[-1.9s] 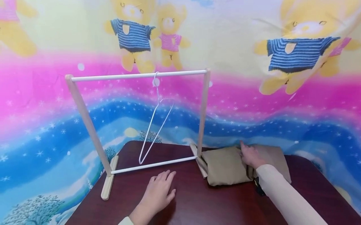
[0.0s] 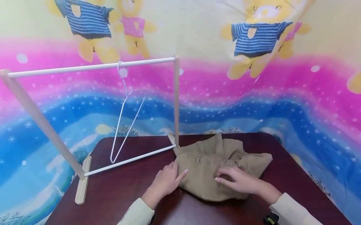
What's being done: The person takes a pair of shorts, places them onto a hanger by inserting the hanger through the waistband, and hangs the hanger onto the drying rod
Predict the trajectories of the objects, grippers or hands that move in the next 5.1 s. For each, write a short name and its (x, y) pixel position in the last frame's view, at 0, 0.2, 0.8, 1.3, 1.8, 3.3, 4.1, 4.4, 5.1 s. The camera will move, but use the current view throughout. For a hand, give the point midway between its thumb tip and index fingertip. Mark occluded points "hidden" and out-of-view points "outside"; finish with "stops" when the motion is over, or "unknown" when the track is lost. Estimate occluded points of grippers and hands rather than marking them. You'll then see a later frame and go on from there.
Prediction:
khaki drawstring shorts: (219, 169) (218, 169) (217, 173) (214, 173) (210, 174) (210, 174) (220, 123) (217, 103) (206, 164)
left hand: (184, 166) (181, 168) (183, 171) (191, 164) (199, 161) (172, 173) (219, 80) (216, 64) (176, 160)
right hand: (220, 177) (224, 159) (228, 164) (217, 157) (207, 164) (225, 173) (224, 75) (234, 59) (231, 154)

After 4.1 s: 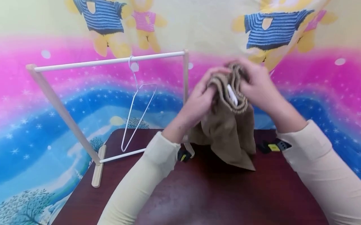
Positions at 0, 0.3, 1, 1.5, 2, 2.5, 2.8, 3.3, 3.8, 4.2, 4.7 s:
khaki drawstring shorts: (227, 119) (224, 99) (213, 159) (213, 142) (214, 159) (210, 157) (208, 161) (207, 161) (204, 163) (200, 162) (198, 162)
left hand: (227, 75) (224, 59) (184, 154) (179, 130) (189, 160) (208, 158) (200, 158) (205, 167) (187, 162) (179, 155) (176, 153)
right hand: (232, 70) (244, 53) (239, 151) (248, 123) (238, 153) (214, 177) (213, 173) (210, 168) (219, 169) (218, 170) (227, 168)

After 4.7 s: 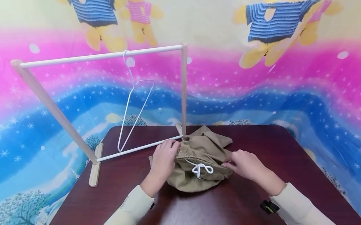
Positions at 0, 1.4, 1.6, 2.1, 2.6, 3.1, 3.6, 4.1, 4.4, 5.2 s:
khaki drawstring shorts: (197, 161) (198, 167) (199, 163) (206, 158) (199, 139) (206, 153) (207, 148) (207, 162) stops
left hand: (175, 151) (175, 170) (172, 165) (180, 146) (192, 130) (178, 158) (168, 135) (173, 165) (177, 175) (166, 160)
right hand: (227, 166) (218, 172) (210, 167) (214, 168) (217, 149) (227, 156) (243, 141) (237, 178) (232, 165) (236, 158)

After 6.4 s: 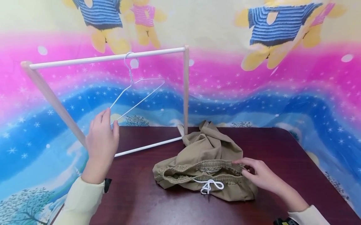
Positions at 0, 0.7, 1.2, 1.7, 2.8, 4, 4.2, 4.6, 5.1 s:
khaki drawstring shorts: (208, 164) (207, 165) (206, 164) (207, 164) (201, 167) (202, 167) (201, 167) (202, 167) (203, 164)
white wire hanger: (133, 97) (133, 99) (137, 93) (135, 124) (189, 164) (207, 163) (209, 164) (210, 165) (217, 157)
left hand: (113, 114) (114, 112) (105, 110) (96, 143) (151, 164) (172, 162) (175, 164) (176, 163) (181, 194)
right hand: (240, 168) (240, 169) (240, 168) (240, 165) (232, 168) (224, 162) (223, 162) (223, 163) (235, 156)

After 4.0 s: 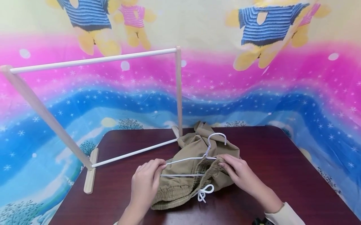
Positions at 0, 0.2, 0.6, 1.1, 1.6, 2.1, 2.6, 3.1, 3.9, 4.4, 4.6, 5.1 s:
khaki drawstring shorts: (197, 169) (197, 169) (198, 169) (199, 166) (200, 164) (199, 165) (201, 167) (203, 168) (202, 170) (201, 167) (207, 168) (207, 171)
white wire hanger: (203, 164) (204, 165) (206, 166) (213, 157) (220, 159) (214, 167) (211, 168) (209, 167) (207, 168) (214, 167) (215, 166) (206, 171)
left hand: (167, 165) (170, 166) (171, 165) (177, 197) (157, 180) (156, 164) (159, 165) (167, 161) (178, 165) (155, 150) (158, 152) (182, 169)
right hand: (220, 162) (218, 163) (219, 163) (230, 156) (236, 157) (230, 163) (225, 164) (221, 164) (221, 165) (229, 162) (231, 163) (221, 165)

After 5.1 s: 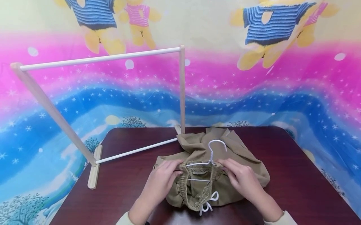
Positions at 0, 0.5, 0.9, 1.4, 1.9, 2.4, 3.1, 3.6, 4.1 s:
khaki drawstring shorts: (209, 170) (206, 170) (206, 171) (204, 169) (204, 169) (203, 170) (187, 150) (166, 135) (150, 135)
white wire hanger: (208, 170) (191, 159) (193, 160) (191, 157) (192, 156) (191, 156) (173, 117) (147, 84) (113, 76)
left hand: (184, 167) (162, 159) (161, 156) (159, 156) (162, 159) (159, 163) (138, 129) (108, 99) (73, 94)
right hand: (223, 164) (237, 164) (234, 164) (241, 160) (241, 159) (240, 159) (231, 164) (215, 180) (217, 185)

